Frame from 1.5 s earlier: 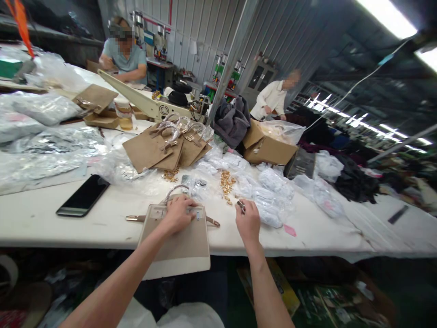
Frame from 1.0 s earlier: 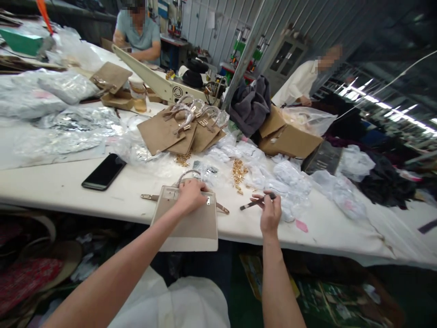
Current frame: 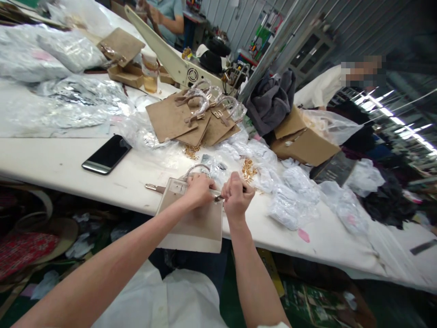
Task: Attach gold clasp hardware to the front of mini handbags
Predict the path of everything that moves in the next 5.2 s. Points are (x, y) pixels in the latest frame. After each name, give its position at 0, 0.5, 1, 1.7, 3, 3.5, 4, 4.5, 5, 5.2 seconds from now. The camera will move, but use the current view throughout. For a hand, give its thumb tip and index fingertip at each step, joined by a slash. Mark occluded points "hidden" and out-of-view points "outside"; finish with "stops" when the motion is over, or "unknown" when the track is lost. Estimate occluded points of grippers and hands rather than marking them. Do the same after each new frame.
black metal hand tool: (229, 195) (233, 197) (224, 194) (224, 196) (225, 196) (228, 196) (178, 185) (254, 203) hidden hidden
left hand: (214, 196)/(215, 193) (210, 195)/(215, 193) (211, 195)/(215, 192) (209, 195)/(214, 192) (210, 195)/(215, 193) (171, 177)/(173, 171) (170, 187)/(178, 182) (176, 185)/(177, 180) stops
right hand: (236, 174)/(232, 195) (251, 171)/(244, 193) (234, 161)/(236, 177) (236, 168)/(233, 189) (232, 177)/(227, 197) (238, 168)/(232, 190) (192, 158)/(190, 183) (252, 170)/(250, 188) (238, 191)/(243, 190) (245, 179)/(245, 182)

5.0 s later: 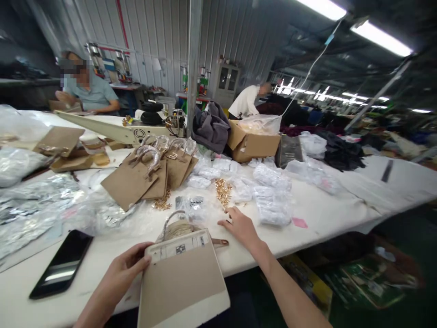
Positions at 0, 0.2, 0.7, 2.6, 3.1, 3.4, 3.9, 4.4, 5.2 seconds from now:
beige handbag panel with cream edging: (183, 281) (185, 280) (184, 283) hidden hidden hidden (179, 291) (175, 293) (175, 296)
small silver backing plate: hidden hidden (178, 201) hidden hidden hidden hidden hidden (149, 260)
right hand: (220, 219)/(225, 216) (218, 207)/(220, 209) (181, 202)/(180, 205) unknown

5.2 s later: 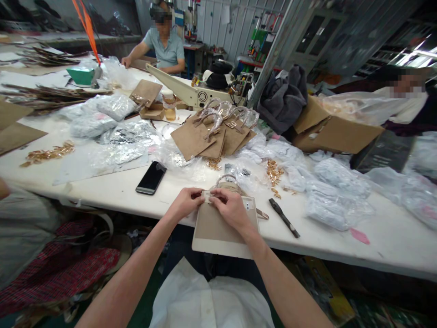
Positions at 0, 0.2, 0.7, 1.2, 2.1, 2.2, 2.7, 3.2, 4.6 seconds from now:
black metal hand tool: (284, 218) (284, 218) (284, 218) (277, 204) (225, 193) (221, 191) (212, 190) stops
left hand: (206, 200)/(207, 199) (206, 199)/(207, 199) (205, 200)/(207, 199) (210, 198)/(211, 195) (210, 197)/(208, 201) (209, 197)/(206, 202) (208, 197)/(198, 202) (207, 197)/(201, 202) (206, 198)/(202, 203)
right hand: (212, 198)/(209, 191) (210, 198)/(208, 197) (228, 187)/(226, 182) (272, 203)/(274, 202) (225, 169)/(228, 189) (224, 168)/(226, 189) (213, 175)/(216, 192) (220, 162)/(222, 182) (225, 162)/(227, 186)

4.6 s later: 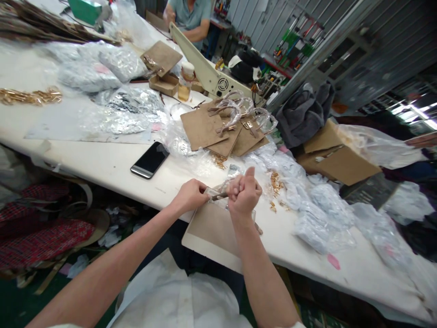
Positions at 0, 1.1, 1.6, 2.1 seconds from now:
right hand: (249, 168)/(241, 193) (239, 175)/(229, 197) (252, 153)/(243, 175) (236, 171)/(227, 193)

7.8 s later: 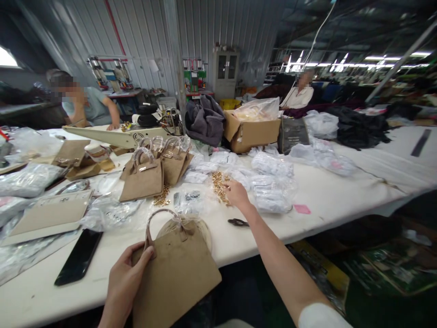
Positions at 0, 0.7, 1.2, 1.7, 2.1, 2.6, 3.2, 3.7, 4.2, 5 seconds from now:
tan handbag panel with handle: (175, 275) (178, 274) (179, 282) (175, 279) (159, 290) stops
small gold clasp: hidden hidden (214, 178) (195, 220) (172, 269) (171, 267) (178, 268) (177, 280) (181, 283) (187, 287)
left hand: (154, 247)/(147, 244) (155, 252)/(147, 243) (156, 255)/(150, 245) (152, 255)/(147, 242) (172, 275)/(172, 255) (174, 269)/(176, 243) (177, 276)/(178, 259) (176, 285)/(183, 277) (183, 288)/(186, 266) (186, 291)/(190, 281)
right hand: (222, 190)/(219, 188) (223, 183)/(220, 184) (215, 179)/(216, 180) (194, 222)/(197, 210) (173, 257)/(176, 257) (171, 274)/(173, 260) (181, 271)/(179, 261) (182, 281)/(176, 276) (183, 277)/(175, 269) (200, 290)/(179, 285)

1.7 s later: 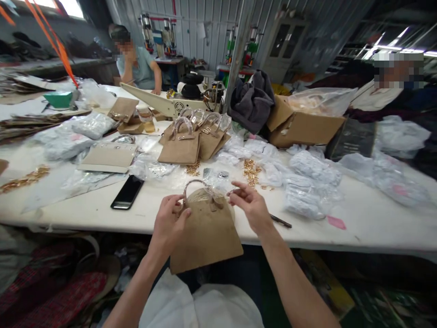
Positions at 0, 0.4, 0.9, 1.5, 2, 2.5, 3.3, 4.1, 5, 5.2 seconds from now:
small gold clasp: (230, 193) (209, 224) (205, 222) (214, 225) (215, 232) (219, 236) (222, 241) (224, 243) (228, 247) (229, 244)
left hand: (189, 209)/(185, 198) (209, 228)/(211, 213) (205, 225)/(211, 205) (213, 230)/(214, 218) (214, 236)/(221, 232) (221, 240)/(225, 225) (223, 243)/(225, 238) (222, 244)/(226, 244) (225, 248)/(232, 246) (227, 247)/(229, 239)
right hand: (231, 194)/(233, 185) (213, 215)/(211, 216) (208, 227)/(208, 218) (216, 228)/(214, 220) (218, 235)/(214, 230) (223, 232)/(215, 224) (232, 247)/(218, 237) (234, 250)/(228, 245) (238, 254)/(231, 249) (236, 252)/(234, 242)

